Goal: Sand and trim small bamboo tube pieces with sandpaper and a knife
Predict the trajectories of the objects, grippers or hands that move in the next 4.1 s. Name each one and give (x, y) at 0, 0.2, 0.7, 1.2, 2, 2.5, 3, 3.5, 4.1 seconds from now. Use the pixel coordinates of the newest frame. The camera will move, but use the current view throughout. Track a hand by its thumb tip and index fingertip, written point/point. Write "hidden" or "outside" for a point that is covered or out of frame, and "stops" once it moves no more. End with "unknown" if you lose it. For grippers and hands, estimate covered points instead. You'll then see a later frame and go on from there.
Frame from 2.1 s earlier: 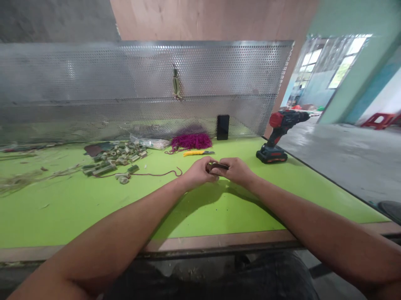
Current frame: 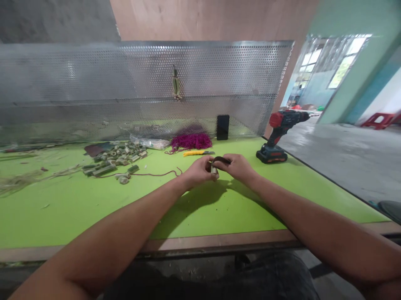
right hand: (214, 164)/(223, 169) (213, 166)/(223, 171) (213, 167)/(222, 171) (213, 168)/(219, 171) (213, 167)/(221, 171) (213, 165)/(221, 170) (213, 163)/(221, 170) (213, 163)/(221, 169) (214, 160)/(218, 163)

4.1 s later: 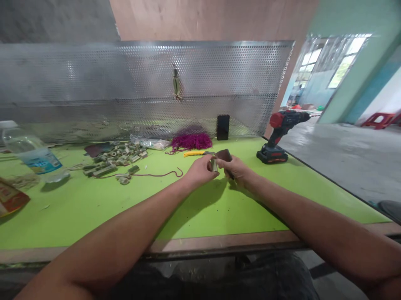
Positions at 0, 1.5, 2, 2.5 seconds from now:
dark brown sandpaper sheet: (224, 158) (219, 161) (217, 163) (208, 174)
clear water bottle with blue label: (36, 155) (36, 155) (80, 121) (106, 101)
right hand: (215, 160)/(218, 163) (209, 167)/(214, 163) (208, 171)/(211, 166) (203, 184)/(206, 178)

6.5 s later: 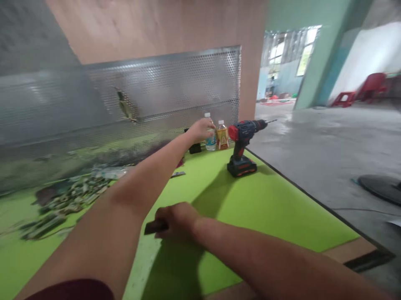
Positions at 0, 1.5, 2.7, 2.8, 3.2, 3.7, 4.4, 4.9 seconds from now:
dark brown sandpaper sheet: hidden (182, 190) (183, 187) (181, 192) (185, 183) (183, 187) (181, 193) (181, 193)
left hand: (212, 133)/(214, 129) (179, 204)/(180, 182) (176, 207)/(182, 192) (176, 207)/(182, 193) (176, 207)/(180, 184) (180, 205)/(178, 189) (180, 207)/(179, 192) (182, 208)/(180, 195)

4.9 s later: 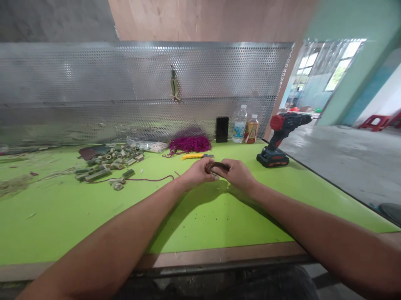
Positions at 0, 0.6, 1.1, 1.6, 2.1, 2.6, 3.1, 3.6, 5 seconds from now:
left hand: (220, 178)/(217, 168) (219, 178)/(215, 167) (219, 177)/(214, 167) (217, 177)/(213, 167) (216, 178)/(213, 167) (216, 179)/(217, 165) (221, 175)/(221, 165) (221, 180)/(221, 169) (212, 159)/(211, 163)
right hand: (214, 166)/(222, 171) (214, 166)/(221, 171) (214, 167)/(221, 171) (214, 167)/(222, 172) (213, 168)/(222, 173) (215, 163)/(224, 170) (215, 164)/(223, 170) (214, 166)/(220, 171) (215, 160)/(216, 153)

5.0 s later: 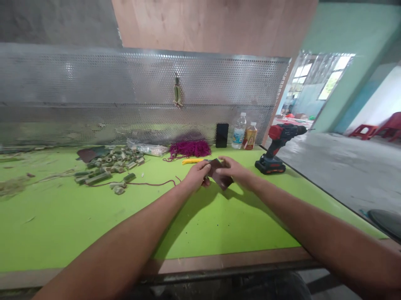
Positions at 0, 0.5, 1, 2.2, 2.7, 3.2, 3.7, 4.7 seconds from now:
dark brown sandpaper sheet: (219, 173) (222, 179) (220, 177) (221, 178) (220, 179) (220, 177) (223, 177) (228, 167)
left hand: (214, 165)/(213, 169) (213, 169)/(213, 174) (211, 168)/(210, 174) (212, 169)/(212, 175) (211, 169)/(211, 174) (211, 168)/(211, 172) (216, 166)/(216, 171) (217, 185)/(218, 171)

